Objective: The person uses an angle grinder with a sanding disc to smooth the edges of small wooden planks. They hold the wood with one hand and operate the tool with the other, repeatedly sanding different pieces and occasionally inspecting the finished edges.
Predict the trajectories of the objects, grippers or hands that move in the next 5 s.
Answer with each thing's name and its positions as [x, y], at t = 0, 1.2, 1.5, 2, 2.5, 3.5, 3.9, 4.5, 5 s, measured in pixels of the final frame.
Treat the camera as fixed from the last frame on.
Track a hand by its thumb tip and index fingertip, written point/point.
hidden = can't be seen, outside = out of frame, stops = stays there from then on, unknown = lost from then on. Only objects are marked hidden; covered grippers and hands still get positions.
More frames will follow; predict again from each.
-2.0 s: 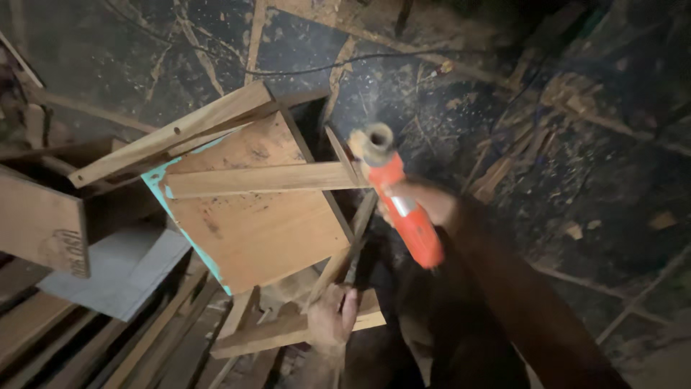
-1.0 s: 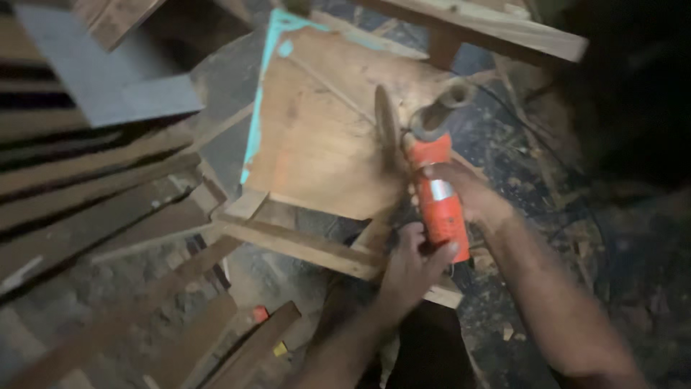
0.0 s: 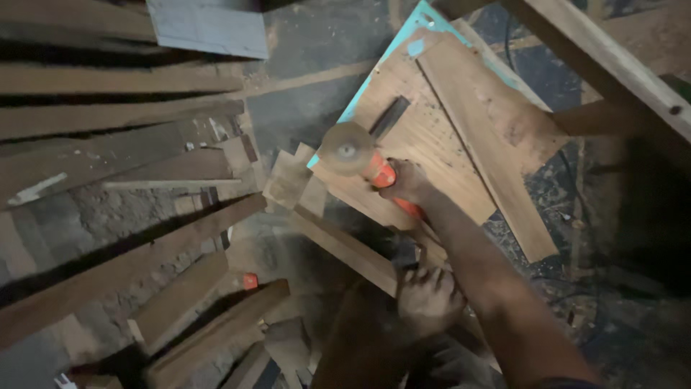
flat wooden plank: [486, 146] [509, 226] [548, 355] outside [582, 268] [583, 266] [563, 264] [558, 288] [562, 285]
wooden side frame: [367, 265] [386, 288] [384, 278] [387, 277] [386, 271] [390, 281] [392, 286] [388, 289] [386, 285]
left hand: [460, 288]/[451, 276] [460, 296]/[447, 287] [469, 309]/[466, 292] [516, 340]/[521, 320] [507, 336]/[496, 320] [511, 359]/[500, 337] [511, 345]/[498, 336] [510, 346]/[500, 339] [505, 339]/[489, 334]
right hand: [381, 195]/[385, 171] [523, 260]/[525, 240] [581, 382]/[533, 366] outside [573, 319]/[579, 288] [578, 321]/[592, 289] [563, 309]/[557, 283] [572, 328]/[575, 294] [574, 328]/[574, 294]

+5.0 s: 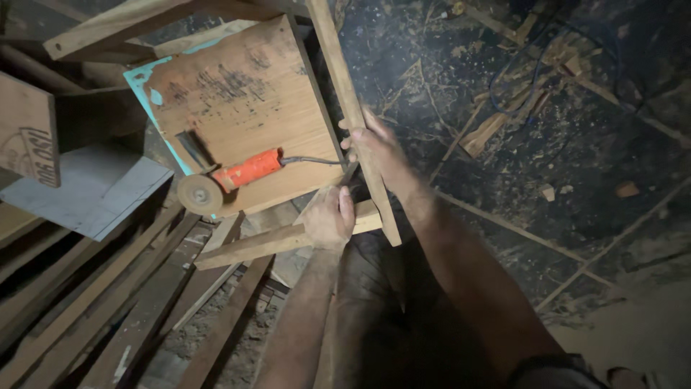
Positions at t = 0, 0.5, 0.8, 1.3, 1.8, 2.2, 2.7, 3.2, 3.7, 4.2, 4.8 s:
flat wooden plank: [352, 108] [350, 100] [354, 99] [359, 97] [365, 86] [370, 81] [371, 79] [379, 101] [375, 112] [366, 123] [368, 132]
wooden side frame: [288, 239] [285, 239] [283, 240] [281, 243] [278, 242] [272, 243] [271, 244] [272, 244] [284, 236] [292, 236] [296, 243]
right hand: [358, 133]/[350, 108] [358, 133]/[350, 106] [359, 134]/[352, 105] [363, 131]/[355, 106] [365, 129]/[353, 110] [369, 124]/[356, 109] [370, 124]/[355, 110] [374, 125]/[359, 109] [380, 135]/[370, 108] [371, 137]/[366, 104] [369, 128]/[362, 98]

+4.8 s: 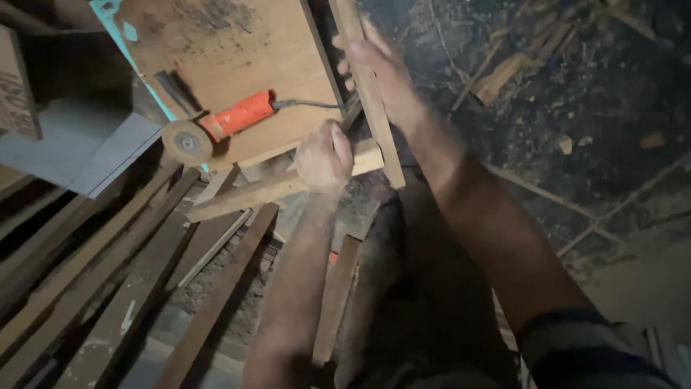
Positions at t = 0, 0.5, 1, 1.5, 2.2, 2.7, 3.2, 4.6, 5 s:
orange angle grinder: [223, 123] [223, 123] [223, 123] [223, 123] [223, 123] [226, 106] [400, 29] [432, 194] [410, 194]
flat wooden plank: [362, 65] [354, 65] [353, 61] [415, 82] [199, 38] stops
wooden side frame: [285, 185] [292, 196] [290, 193] [264, 185] [228, 184] [222, 182] [236, 177] [272, 172] [256, 177]
left hand: [337, 129]/[337, 129] [337, 132]/[337, 131] [338, 132]/[339, 130] [330, 126]/[326, 133] [339, 114]/[332, 103] [348, 117]/[340, 112] [339, 129]/[330, 124] [432, 280]/[452, 255] [281, 128]/[251, 106]
right hand: [357, 47]/[349, 13] [348, 50]/[342, 20] [348, 49]/[349, 14] [433, 121]/[434, 87] [214, 60]/[192, 31] [224, 122]/[190, 96] [376, 62]/[368, 15] [446, 206]/[433, 192] [423, 200]/[412, 189]

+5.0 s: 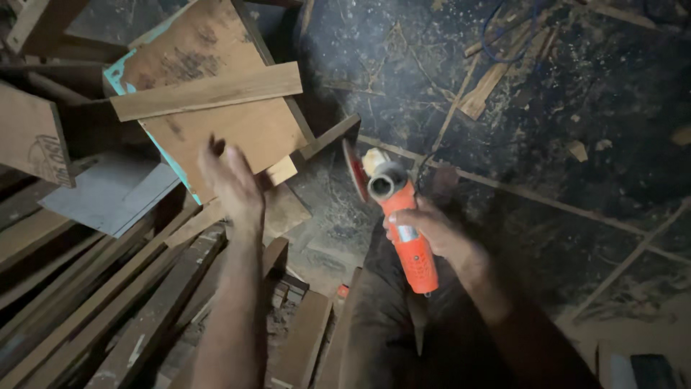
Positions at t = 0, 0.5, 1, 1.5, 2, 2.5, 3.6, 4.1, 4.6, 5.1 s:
orange angle grinder: [399, 214] [387, 223] [374, 225] [366, 232] [373, 232] [369, 224] [394, 237] [371, 217] [380, 233] [371, 220]
left hand: [238, 153]/[215, 138] [258, 147]/[247, 128] stops
right hand: [394, 216]/[388, 207] [377, 222]/[372, 208] [365, 224]/[360, 207] [362, 233]/[355, 219] [365, 230]/[359, 214] [365, 231]/[360, 221] [386, 239]/[382, 226] [368, 222]/[361, 201] [368, 228]/[363, 204] [364, 226]/[361, 213]

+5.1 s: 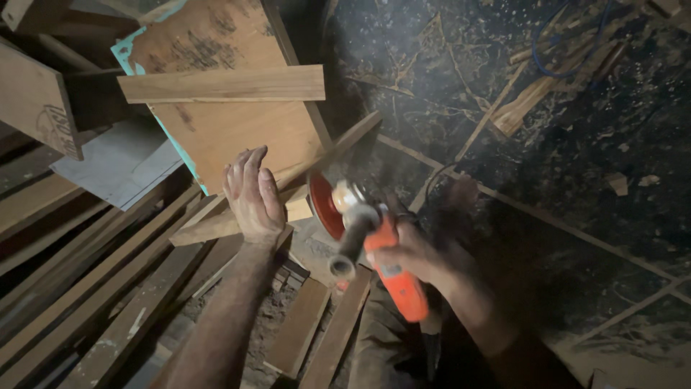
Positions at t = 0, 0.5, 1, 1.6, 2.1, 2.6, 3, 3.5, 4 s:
orange angle grinder: [382, 241] [398, 258] [398, 260] [388, 256] [381, 243] [394, 263] [401, 266] [389, 245] [390, 251]
wooden side frame: [242, 220] [244, 220] [244, 222] [240, 223] [238, 224] [237, 228] stops
right hand: [376, 260]/[373, 240] [388, 271]/[383, 254] [388, 270]/[385, 251] [381, 264]/[374, 249] [375, 265]/[373, 255] [383, 274]/[379, 258] [394, 275]/[392, 270] [385, 257]/[377, 243] [386, 262]/[376, 234]

